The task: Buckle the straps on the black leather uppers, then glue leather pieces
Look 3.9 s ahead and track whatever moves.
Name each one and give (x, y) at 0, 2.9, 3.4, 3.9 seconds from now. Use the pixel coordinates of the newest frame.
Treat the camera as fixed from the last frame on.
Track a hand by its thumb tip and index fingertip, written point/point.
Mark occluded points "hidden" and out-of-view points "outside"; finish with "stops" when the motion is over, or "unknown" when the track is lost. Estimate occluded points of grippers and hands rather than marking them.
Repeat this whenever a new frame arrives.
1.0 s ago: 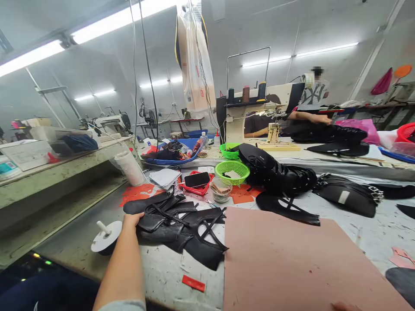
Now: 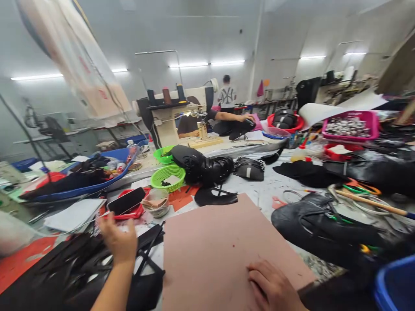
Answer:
right hand: (255, 280)/(248, 281) (266, 215)/(266, 213) (268, 249)/(264, 244) (291, 256)/(281, 252)

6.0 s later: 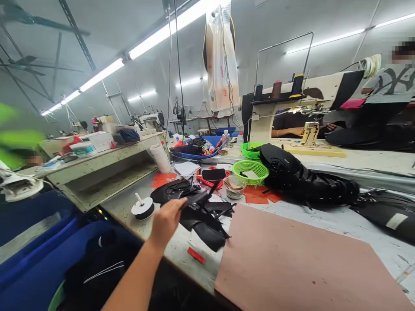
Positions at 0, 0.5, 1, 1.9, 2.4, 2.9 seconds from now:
black leather upper with crossed straps: (193, 204) (155, 221) (168, 223) stops
black leather upper with crossed straps: hidden hidden (289, 216) (208, 217) stops
left hand: (180, 209)/(187, 202) (147, 238)/(158, 229) (162, 237)/(169, 228) (165, 233)/(162, 225) (165, 231)/(156, 227) (277, 300)/(260, 255)

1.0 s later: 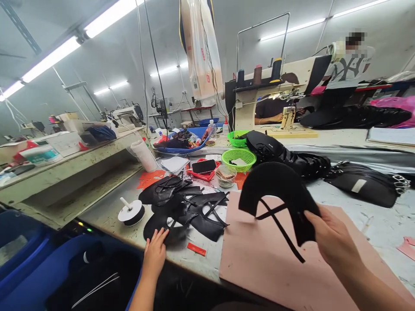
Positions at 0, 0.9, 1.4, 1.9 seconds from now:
black leather upper with crossed straps: (279, 197) (203, 212) stops
left hand: (158, 242)/(164, 230) (160, 236)/(156, 229) (159, 235)/(150, 233) (282, 277)/(259, 239)

